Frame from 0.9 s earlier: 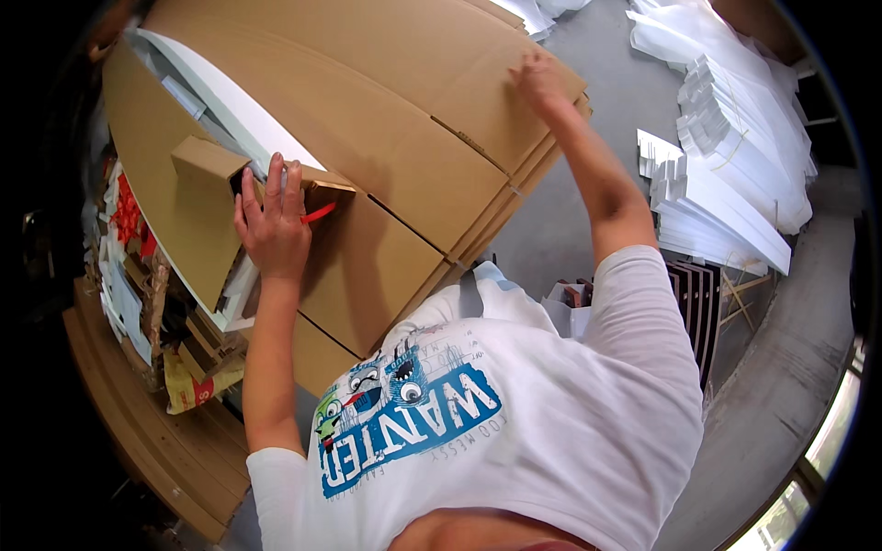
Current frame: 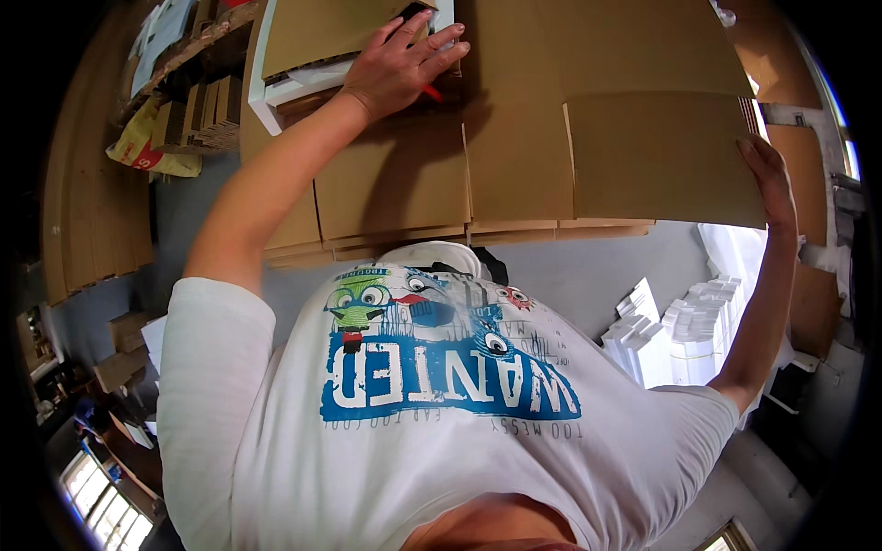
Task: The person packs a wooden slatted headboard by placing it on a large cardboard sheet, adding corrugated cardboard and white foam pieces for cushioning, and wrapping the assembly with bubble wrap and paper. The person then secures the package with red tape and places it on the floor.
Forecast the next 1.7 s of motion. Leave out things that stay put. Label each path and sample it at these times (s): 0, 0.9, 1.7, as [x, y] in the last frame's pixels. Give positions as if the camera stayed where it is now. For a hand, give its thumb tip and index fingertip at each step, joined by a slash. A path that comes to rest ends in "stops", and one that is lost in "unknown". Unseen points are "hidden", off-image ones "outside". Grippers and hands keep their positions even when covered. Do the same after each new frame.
large cardboard sheet: [579, 83] [568, 79] [551, 100]
folded corrugated cardboard corner piece: [411, 17] [402, 6] outside
red tape strip: [431, 92] [431, 92] [499, 29]
left hand: [429, 58]/[462, 44] [443, 70]/[456, 37] [466, 43]/[447, 45]
right hand: [745, 141]/[734, 145] [551, 124]/[545, 110] [429, 63]/[474, 59]

